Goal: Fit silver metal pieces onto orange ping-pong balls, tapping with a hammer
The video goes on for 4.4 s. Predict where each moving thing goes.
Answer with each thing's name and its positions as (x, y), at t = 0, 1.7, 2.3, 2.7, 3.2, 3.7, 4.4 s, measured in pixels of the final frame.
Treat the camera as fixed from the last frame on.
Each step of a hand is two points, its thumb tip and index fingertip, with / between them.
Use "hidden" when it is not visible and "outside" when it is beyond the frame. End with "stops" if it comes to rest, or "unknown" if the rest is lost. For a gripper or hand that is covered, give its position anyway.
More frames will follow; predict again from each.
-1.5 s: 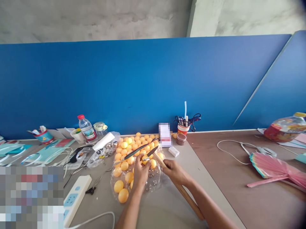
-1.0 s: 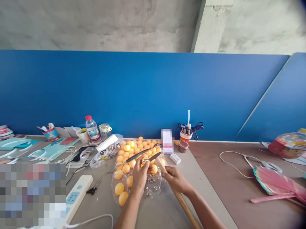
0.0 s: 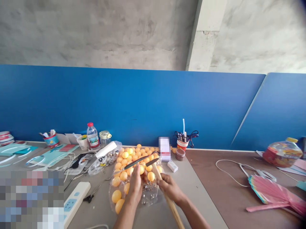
hammer with wooden handle: (165, 190) (177, 191) (176, 191) (176, 190) (179, 190) stops
orange ping-pong ball with metal fittings: (141, 169) (144, 171) (148, 170) (148, 170) (145, 169) (143, 169) (145, 171)
left hand: (140, 162)/(143, 171) (147, 167)/(143, 169) (150, 168)/(146, 169) (150, 167)/(147, 167) (146, 165)/(144, 162) (144, 164)/(143, 164) (147, 166)/(145, 164)
right hand: (157, 181)/(160, 185) (167, 173)/(168, 174) (170, 178)/(168, 177) (170, 178)/(167, 176) (161, 177)/(157, 177) (159, 187)/(157, 190) (155, 192)/(152, 194)

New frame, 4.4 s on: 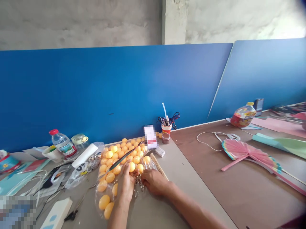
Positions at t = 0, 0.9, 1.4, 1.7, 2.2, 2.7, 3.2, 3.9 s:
orange ping-pong ball with metal fittings: (131, 167) (134, 164) (137, 165) (139, 164) (141, 164) (140, 165) (141, 165) (133, 163)
left hand: (131, 162)/(131, 159) (135, 164)/(131, 158) (139, 165)/(134, 161) (141, 165)/(137, 159) (144, 166)/(140, 159) (143, 167)/(140, 161) (143, 168)/(141, 162) (135, 162)/(131, 157)
right hand: (145, 182)/(142, 185) (145, 165)/(148, 166) (146, 164)/(145, 164) (146, 165)/(146, 165) (144, 166)/(146, 167) stops

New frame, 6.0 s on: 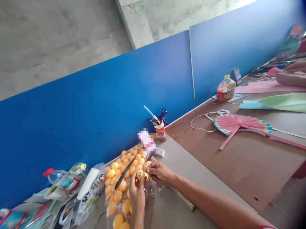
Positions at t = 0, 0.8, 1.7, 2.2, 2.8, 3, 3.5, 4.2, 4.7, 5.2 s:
left hand: (142, 174)/(139, 170) (141, 174)/(137, 170) (142, 175)/(139, 170) (142, 174)/(139, 170) (144, 174)/(141, 169) (144, 175)/(142, 167) (146, 176)/(142, 167) (148, 175)/(144, 168) (148, 176)/(146, 170) (148, 176)/(145, 170)
right hand: (146, 172)/(149, 173) (153, 183)/(148, 185) (153, 182)/(149, 185) (151, 175)/(148, 178) (147, 170)/(149, 169) (146, 172)/(149, 170) (146, 175)/(149, 173) (147, 176)/(150, 174) (149, 176)/(150, 174) (148, 174)/(151, 171)

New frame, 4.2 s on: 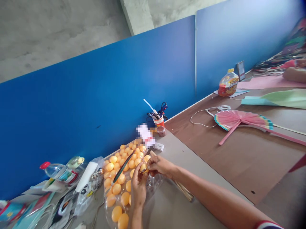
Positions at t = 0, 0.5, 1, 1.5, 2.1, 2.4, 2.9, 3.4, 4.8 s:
orange ping-pong ball with metal fittings: (143, 168) (144, 169) (144, 168) (137, 170) (136, 170) (140, 170) (142, 169) stops
left hand: (147, 170)/(143, 162) (147, 170)/(144, 164) (147, 170)/(144, 164) (137, 168)/(133, 162) (138, 169)/(135, 163) (143, 170)/(140, 163) (145, 170)/(142, 164) (146, 171)/(143, 164) (147, 171)/(145, 164)
right hand: (145, 170)/(148, 168) (147, 170)/(149, 168) (146, 168)/(150, 165) (150, 184)/(147, 184) (146, 174)/(147, 174) (143, 172)/(147, 172) (144, 171)/(148, 172) (145, 171)/(149, 171) (148, 171)/(150, 171)

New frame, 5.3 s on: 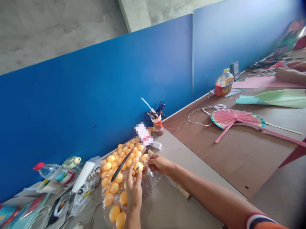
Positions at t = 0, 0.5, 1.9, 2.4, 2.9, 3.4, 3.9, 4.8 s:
left hand: (139, 168)/(136, 161) (133, 168)/(131, 164) (138, 171)/(132, 162) (138, 170)/(132, 161) (141, 169)/(136, 162) (143, 169)/(138, 163) (143, 170)/(140, 164) (144, 171)/(141, 165)
right hand: (145, 164)/(148, 164) (151, 181)/(148, 181) (145, 167)/(145, 164) (144, 166)/(143, 163) (141, 170)/(143, 167) (142, 171)/(144, 170) (144, 172)/(144, 172) (144, 172)/(147, 170)

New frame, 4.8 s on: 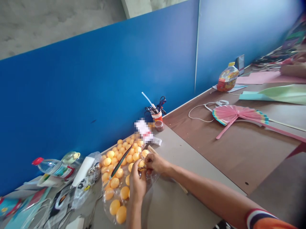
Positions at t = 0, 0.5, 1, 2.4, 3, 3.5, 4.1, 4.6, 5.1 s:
orange ping-pong ball with metal fittings: (142, 165) hidden hidden (137, 165) (139, 164) (139, 165) (133, 164) (130, 166) (133, 164)
right hand: (144, 168)/(146, 166) (149, 180)/(145, 180) (149, 175)/(147, 176) (140, 165)/(144, 163) (140, 166)/(144, 165) (140, 166)/(144, 164) (143, 164)/(144, 164) unknown

